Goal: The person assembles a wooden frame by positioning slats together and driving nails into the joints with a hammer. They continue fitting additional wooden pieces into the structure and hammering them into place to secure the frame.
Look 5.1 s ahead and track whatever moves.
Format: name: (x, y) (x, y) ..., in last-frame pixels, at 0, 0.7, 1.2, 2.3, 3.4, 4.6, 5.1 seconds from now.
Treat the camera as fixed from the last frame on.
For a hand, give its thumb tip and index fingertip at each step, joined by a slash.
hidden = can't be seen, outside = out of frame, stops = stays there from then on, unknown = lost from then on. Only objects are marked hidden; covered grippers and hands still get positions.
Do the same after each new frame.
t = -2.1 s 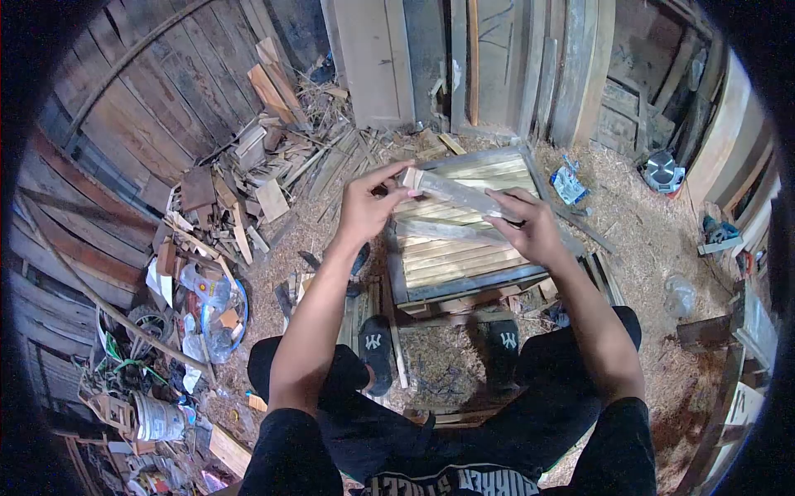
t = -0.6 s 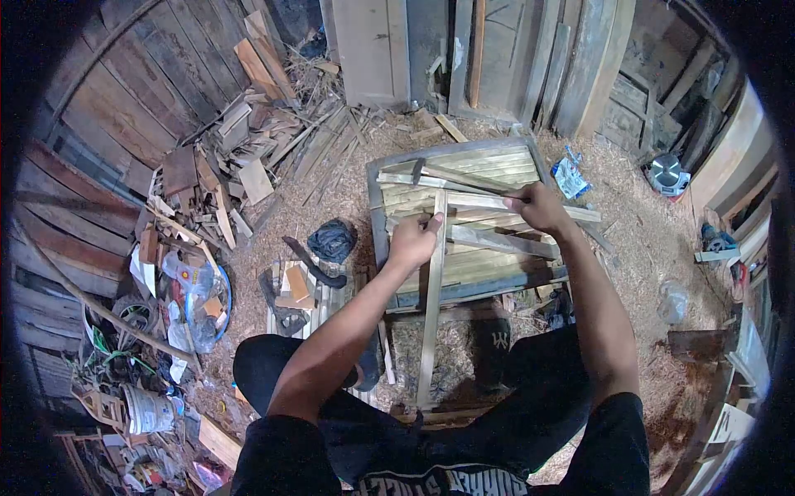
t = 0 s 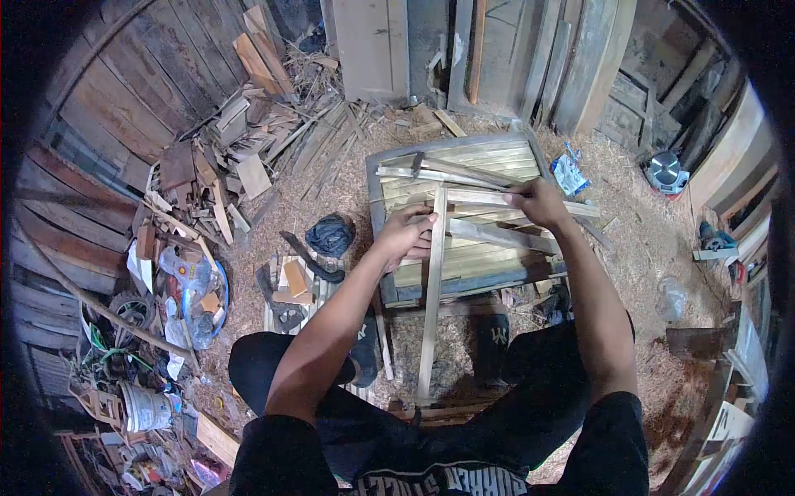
right hand: (506, 199)/(510, 193) (504, 199)/(508, 193) (502, 198)/(508, 193) (504, 200)/(508, 193) (500, 182)/(506, 184) (484, 187)/(483, 172) (480, 185)/(476, 170)

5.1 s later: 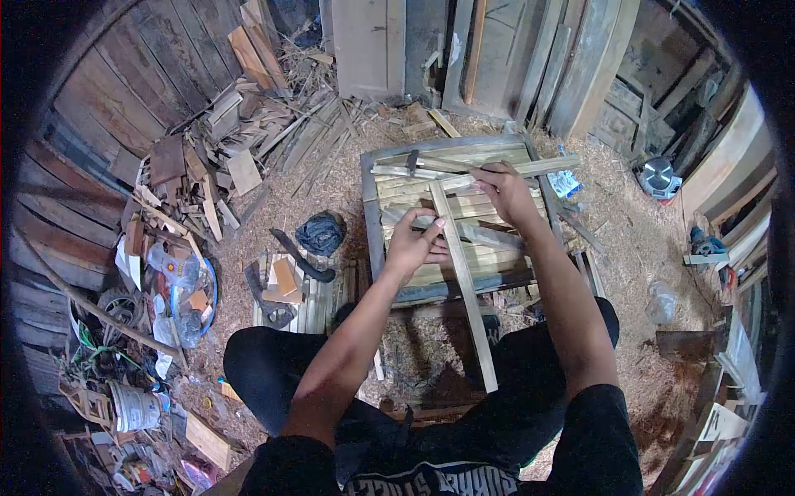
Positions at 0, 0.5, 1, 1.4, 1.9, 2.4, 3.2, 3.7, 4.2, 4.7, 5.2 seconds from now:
hammer with wooden handle: (452, 166) (452, 166) (452, 166) (452, 166) (452, 166) (449, 162) (434, 152) (416, 142) (398, 147) (402, 195) (404, 248)
left hand: (442, 220)/(435, 216) (442, 219)/(436, 215) (432, 222)/(429, 211) (423, 225)/(423, 213) (374, 194)/(378, 193) (409, 153)/(403, 152) (406, 141)/(404, 149) (373, 134)/(377, 140) (355, 141)/(358, 144) (357, 173)/(362, 173) (363, 190)/(366, 192)
right hand: (477, 186)/(473, 171) (481, 186)/(475, 169) (482, 187)/(480, 171) (480, 187)/(476, 170) (477, 178)/(477, 170) (468, 166)/(467, 158) (453, 159)/(453, 152) (459, 155)/(464, 147) (447, 159)/(454, 149) (453, 215)/(453, 205) (472, 199)/(469, 179)

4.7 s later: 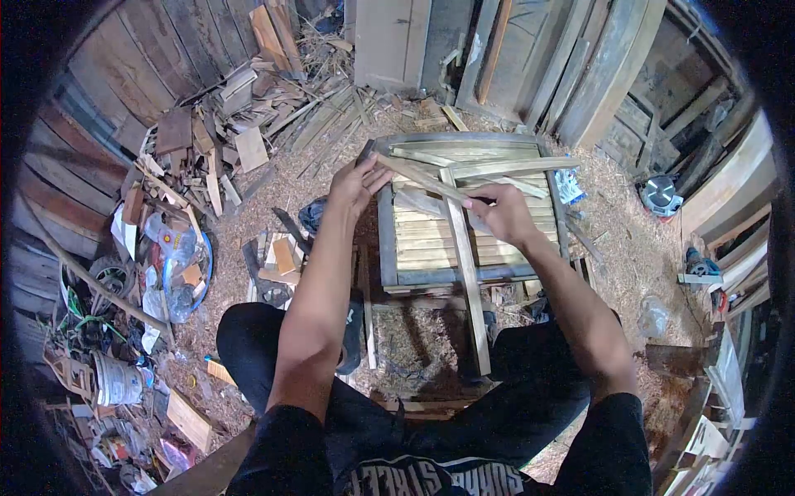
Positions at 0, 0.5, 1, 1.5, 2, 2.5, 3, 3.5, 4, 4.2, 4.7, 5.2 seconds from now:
hammer with wooden handle: (420, 177) (416, 228) (397, 242) (402, 238) (419, 236) (432, 229) (440, 223) (432, 224) (434, 224) (443, 191) (433, 211) (433, 216)
left hand: (375, 153)/(379, 154) (380, 170)/(382, 173) (395, 170)/(401, 185) (423, 183)/(418, 178) (431, 196)/(425, 174) (436, 193)/(429, 168) (442, 190)/(437, 162) (431, 185)/(427, 162) (443, 185)/(446, 162) (444, 164)/(443, 131) (436, 178)/(436, 149) (441, 187)/(442, 155)
right hand: (467, 202)/(467, 193) (488, 188)/(486, 169) (491, 181)/(484, 164) (497, 187)/(490, 168) (495, 187)/(488, 166) (495, 186)/(488, 166) (496, 187)/(489, 166) (500, 186)/(493, 168) stops

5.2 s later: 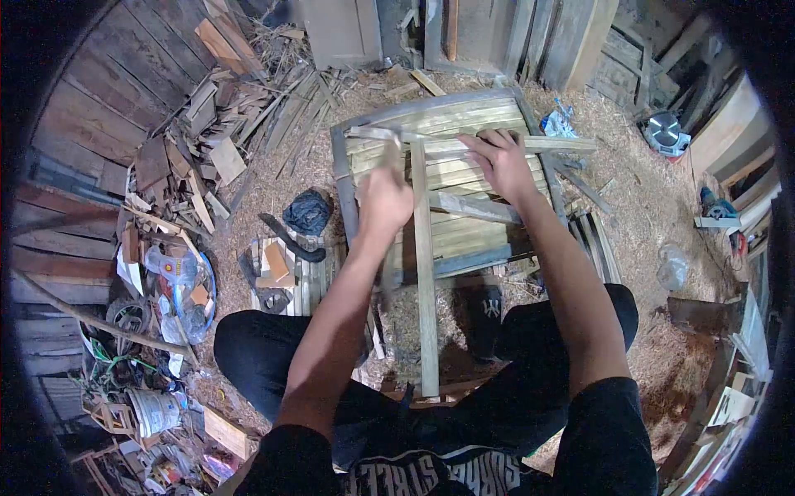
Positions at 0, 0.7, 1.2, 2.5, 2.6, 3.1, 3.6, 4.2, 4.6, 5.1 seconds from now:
L-shaped frame of two joined wooden slats: (419, 149) (418, 148) (419, 149) (412, 142) (410, 143) (410, 147) (410, 147) (417, 107) (412, 91) outside
hammer with wooden handle: (391, 208) (388, 198) (379, 226) (339, 189) (339, 188) (338, 191) (336, 217) stops
left hand: (395, 173)/(391, 135) (393, 164)/(387, 132) (392, 175)/(388, 141) (370, 143)/(366, 139) (371, 147)/(366, 142) (366, 151)/(356, 141) (370, 164)/(368, 158) (412, 174)/(407, 173) (416, 173)/(411, 164) (389, 91)/(377, 71)
right hand: (470, 157)/(461, 138) (470, 156)/(460, 136) (470, 157)/(462, 137) (459, 147)/(452, 122) (456, 147)/(449, 125) (454, 145)/(450, 131) (454, 147)/(450, 135) (470, 115)/(465, 99) (478, 101)/(471, 78) (521, 48)/(525, 18)

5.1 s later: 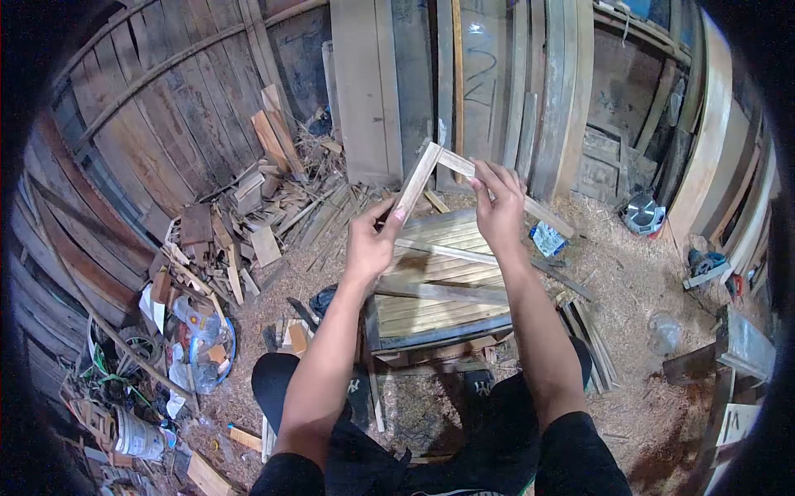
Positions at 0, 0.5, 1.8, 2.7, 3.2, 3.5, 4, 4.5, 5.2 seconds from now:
L-shaped frame of two joined wooden slats: (434, 154) (451, 138) (459, 148) (470, 148) (465, 149) (465, 144) (465, 145) (493, 144) (493, 142)
left hand: (400, 211)/(395, 198) (389, 175)/(389, 160) (417, 152)/(398, 141) (439, 148)/(422, 137) (431, 146)/(430, 140) (422, 148)/(419, 137) (405, 153)/(396, 143) (370, 146)/(351, 137) (370, 151)/(348, 145)
right hand: (472, 181)/(473, 163) (467, 182)/(478, 162) (453, 188)/(457, 177) (458, 188)/(462, 177) (453, 192)/(456, 181) unknown

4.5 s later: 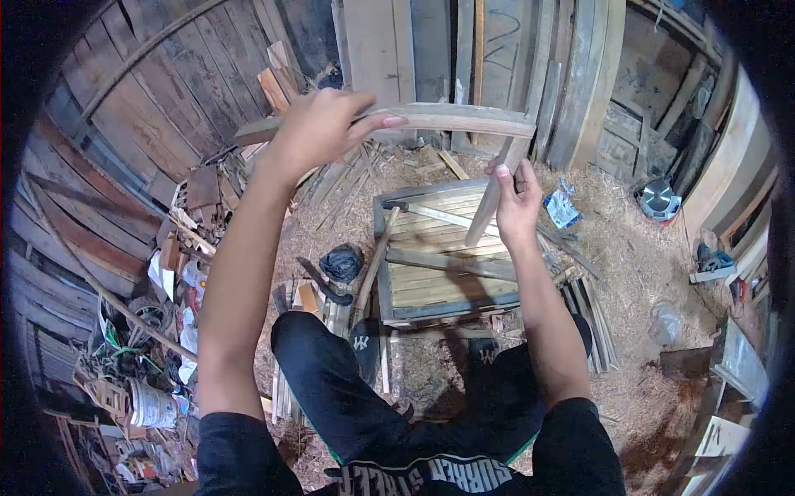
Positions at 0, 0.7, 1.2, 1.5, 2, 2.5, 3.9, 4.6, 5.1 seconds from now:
hammer with wooden handle: (379, 254) (379, 254) (379, 254) (379, 254) (379, 254) (379, 254) (412, 262) (455, 254) (474, 248)
left hand: (389, 122)/(367, 109) (390, 127)/(364, 117) (394, 129)/(365, 120) (387, 132)/(395, 106) (406, 145)/(424, 127) (401, 196)/(419, 184) (428, 226)/(419, 221) (461, 223)/(453, 220) (472, 219)/(471, 214)
right hand: (497, 167)/(499, 154) (501, 166)/(501, 153) (513, 161)/(508, 151) (507, 164)/(502, 152) (501, 166)/(506, 144) (509, 163)/(505, 151) (498, 165)/(504, 144) stops

